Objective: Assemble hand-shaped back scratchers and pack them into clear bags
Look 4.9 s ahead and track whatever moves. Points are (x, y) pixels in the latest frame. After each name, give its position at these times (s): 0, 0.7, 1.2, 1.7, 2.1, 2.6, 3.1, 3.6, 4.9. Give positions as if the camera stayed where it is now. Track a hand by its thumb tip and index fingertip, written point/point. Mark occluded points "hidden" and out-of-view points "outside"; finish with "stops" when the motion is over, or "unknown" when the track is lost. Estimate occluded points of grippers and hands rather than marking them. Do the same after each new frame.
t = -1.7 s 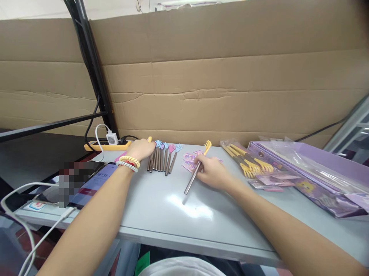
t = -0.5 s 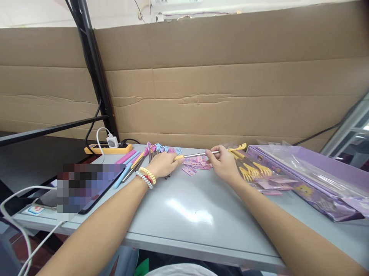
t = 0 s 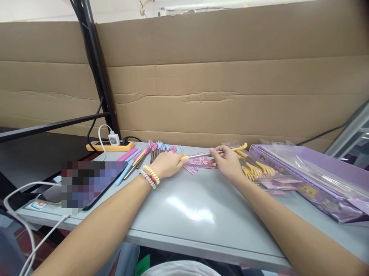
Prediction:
yellow hand-shaped scratcher head on metal shaft: (218, 153) (217, 155) (213, 148) (207, 161) (200, 162) (198, 165) (202, 159) (208, 146) hidden
yellow handle grip: (183, 159) (184, 161) (178, 156) (171, 157) (177, 159) (183, 163) (180, 157) (184, 154) hidden
left hand: (187, 160)/(179, 163) (190, 162)/(181, 168) (182, 158)/(175, 162) (170, 158)/(166, 160) (173, 160)/(170, 160) (175, 163)/(174, 165) (182, 158)/(177, 160) (187, 156)/(182, 161) (157, 147)/(157, 147)
right hand: (209, 148)/(213, 153) (206, 152)/(210, 157) (217, 146)/(223, 138) (211, 156)/(214, 166) (202, 161)/(208, 171) (202, 164)/(206, 172) (205, 160)/(209, 158) (209, 150)/(209, 153) unknown

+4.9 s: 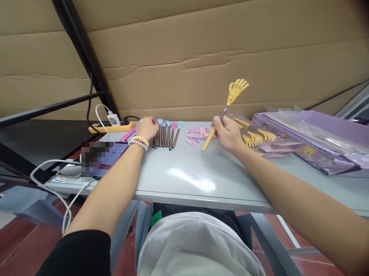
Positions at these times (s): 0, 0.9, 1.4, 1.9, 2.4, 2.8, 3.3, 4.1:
yellow hand-shaped scratcher head on metal shaft: hidden (193, 125) (178, 121) (181, 126) (183, 128) (182, 128) (182, 129) (196, 129)
yellow handle grip: hidden (215, 160) (193, 138) (201, 147) (203, 146) (202, 148) (201, 150) (219, 164)
clear plastic bag: hidden hidden hidden hidden hidden hidden (286, 85) (203, 137)
left hand: (157, 124)/(157, 124) (190, 129)/(193, 119) (174, 121)/(179, 119) (176, 123)/(181, 122) (178, 124)/(181, 125) (178, 125)/(182, 126) (178, 126)/(183, 126) (191, 128)/(196, 112)

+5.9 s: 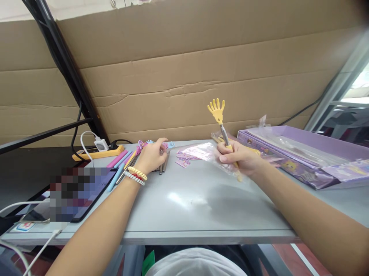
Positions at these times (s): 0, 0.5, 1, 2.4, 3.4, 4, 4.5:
yellow hand-shaped scratcher head on metal shaft: (222, 127) (259, 113) (203, 143) (213, 147) (218, 138) (222, 131) (223, 129)
yellow handle grip: (235, 163) (239, 151) hidden (229, 163) (251, 151) (229, 163) (226, 163)
clear plastic bag: (203, 153) (179, 137) (155, 147) (192, 162) (182, 144) (191, 143) (195, 143)
left hand: (164, 152)/(169, 143) (178, 147)/(173, 156) (175, 142)/(171, 143) unknown
right hand: (221, 160)/(234, 154) (244, 122)/(244, 140) (206, 149)/(218, 158) (208, 150)/(209, 154) (222, 145)/(219, 131) (211, 141)/(214, 143) (209, 141)/(215, 140)

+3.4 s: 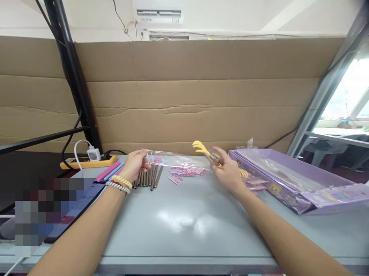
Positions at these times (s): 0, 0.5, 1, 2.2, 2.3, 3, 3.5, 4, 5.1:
yellow hand-shaped scratcher head on metal shaft: (210, 156) (213, 150) (215, 149) (185, 166) (187, 164) (186, 166) (186, 165) (168, 159) (178, 157)
yellow handle grip: (240, 172) (219, 183) (217, 182) (202, 175) (204, 173) (202, 175) (200, 176) (186, 179) (184, 186)
clear plastic bag: (176, 160) (184, 160) (188, 160) (159, 154) (158, 154) (162, 157) (166, 156) (156, 148) (172, 143)
left hand: (148, 151)/(147, 154) (169, 158)/(162, 152) (173, 159)/(171, 164) (163, 152)/(163, 158) (163, 151)/(162, 158) (171, 155)/(172, 158) (174, 155)/(174, 160) (161, 147)/(162, 151) (183, 174)/(181, 183)
right hand: (213, 164)/(211, 150) (203, 159)/(207, 162) (202, 159)/(207, 159) (193, 172)/(194, 180) (194, 170)/(194, 177) (192, 172)/(190, 175) (191, 172)/(190, 178) (184, 184)/(186, 188) (181, 192)/(185, 194)

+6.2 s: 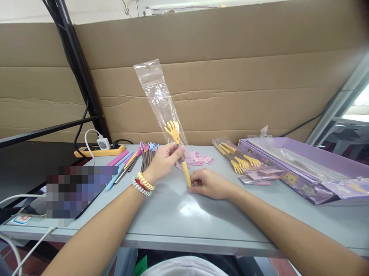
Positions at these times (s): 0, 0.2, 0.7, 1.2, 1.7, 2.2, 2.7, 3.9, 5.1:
yellow hand-shaped scratcher head on metal shaft: (179, 146) (191, 145) (190, 147) (203, 150) (204, 150) (200, 152) (189, 143) (165, 135) (176, 137)
yellow handle grip: (187, 174) (191, 176) (190, 176) (196, 174) (196, 174) (196, 178) (194, 170) (182, 160) (187, 164)
clear plastic bag: (163, 110) (190, 123) (189, 129) (206, 137) (208, 138) (202, 142) (186, 129) (165, 137) (175, 137)
left hand: (186, 148)/(185, 157) (195, 162)/(192, 169) (195, 176)/(192, 178) (200, 191)/(192, 192) (201, 191)/(193, 190) (201, 168)/(199, 168) (197, 161)/(192, 162) (177, 141)/(175, 146) (189, 149)/(183, 153)
right hand: (190, 192)/(194, 192) (191, 191)/(193, 188) (192, 174)/(188, 164) (192, 174)/(191, 174) (192, 172)/(196, 181) (194, 171)/(207, 181) (192, 181)/(198, 183) (192, 176)/(196, 179) (191, 176)/(198, 180)

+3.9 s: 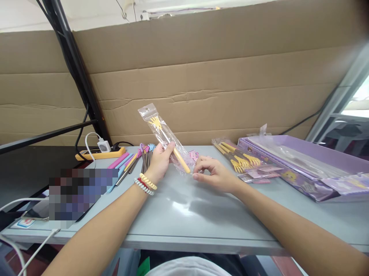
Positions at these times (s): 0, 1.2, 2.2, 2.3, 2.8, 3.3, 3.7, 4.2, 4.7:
yellow hand-shaped scratcher head on metal shaft: (164, 136) (175, 138) (181, 131) (184, 129) (202, 132) (188, 132) (204, 144) (197, 145) (198, 141)
yellow handle grip: (181, 160) (187, 164) (190, 155) (191, 155) (195, 165) (180, 156) (183, 159) (180, 160) (183, 155)
clear plastic bag: (164, 138) (173, 138) (180, 130) (183, 129) (203, 127) (189, 132) (205, 144) (198, 147) (200, 141)
left hand: (176, 142)/(175, 146) (188, 149)/(182, 153) (202, 177)/(197, 154) (202, 179)/(198, 152) (205, 188)/(205, 159) (183, 167)/(182, 166) (182, 166)/(180, 170) (188, 162)/(176, 171) (184, 151)/(175, 170)
right hand: (192, 176)/(196, 179) (190, 176)/(198, 179) (193, 169)/(201, 174) (193, 170)/(202, 172) (192, 177)/(193, 163) (203, 163)/(207, 167) (200, 169)/(206, 174) (186, 184)/(182, 173) (194, 177)/(197, 174)

